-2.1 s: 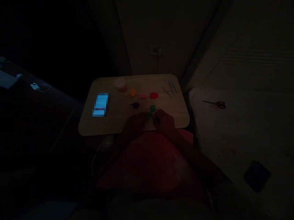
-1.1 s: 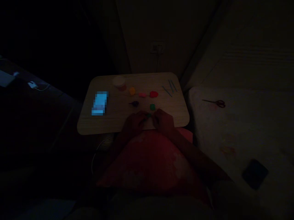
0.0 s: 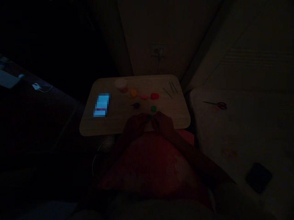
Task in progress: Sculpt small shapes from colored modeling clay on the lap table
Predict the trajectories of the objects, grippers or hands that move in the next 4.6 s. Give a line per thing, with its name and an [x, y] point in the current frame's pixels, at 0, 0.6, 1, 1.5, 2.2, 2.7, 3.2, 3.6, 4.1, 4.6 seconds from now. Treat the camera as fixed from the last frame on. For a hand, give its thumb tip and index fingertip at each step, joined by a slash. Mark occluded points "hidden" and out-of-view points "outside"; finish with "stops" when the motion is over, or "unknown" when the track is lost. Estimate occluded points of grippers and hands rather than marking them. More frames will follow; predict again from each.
left hand: [145, 124]/[151, 121] [145, 124]/[152, 119] [145, 123]/[152, 120] [145, 123]/[152, 120] [144, 123]/[150, 116] [146, 120]/[148, 116] stops
right hand: [152, 119]/[152, 121] [154, 118]/[153, 120] [155, 118]/[154, 120] [155, 117]/[155, 119] [160, 115]/[159, 116] [159, 115]/[158, 117] [156, 117]/[155, 118] [156, 114]/[154, 113] [154, 123]/[146, 116] [155, 124]/[145, 117]

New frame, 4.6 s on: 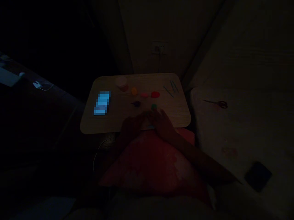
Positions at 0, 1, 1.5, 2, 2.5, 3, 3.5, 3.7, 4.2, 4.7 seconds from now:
larger green clay piece: [149, 116] [151, 112] [149, 112] [147, 109] stops
teal plastic sculpting tool: hidden [158, 108] [161, 108] [162, 109] [170, 107] [166, 104] [170, 107] stops
left hand: [141, 123]/[148, 114] [144, 120]/[150, 114] [143, 120]/[150, 114] [141, 117]/[146, 110] [141, 114]/[137, 112] [147, 117]/[146, 112] [151, 120]/[149, 124] [150, 116]/[149, 121] [151, 119]/[152, 119] [152, 123]/[151, 120]
right hand: [155, 122]/[145, 116] [155, 109]/[152, 106] [159, 109]/[157, 105] [160, 110]/[159, 104] [166, 108]/[165, 101] [168, 109]/[166, 103] [148, 122]/[148, 114] [146, 123]/[146, 117] [149, 120]/[146, 119] [148, 118]/[146, 122]

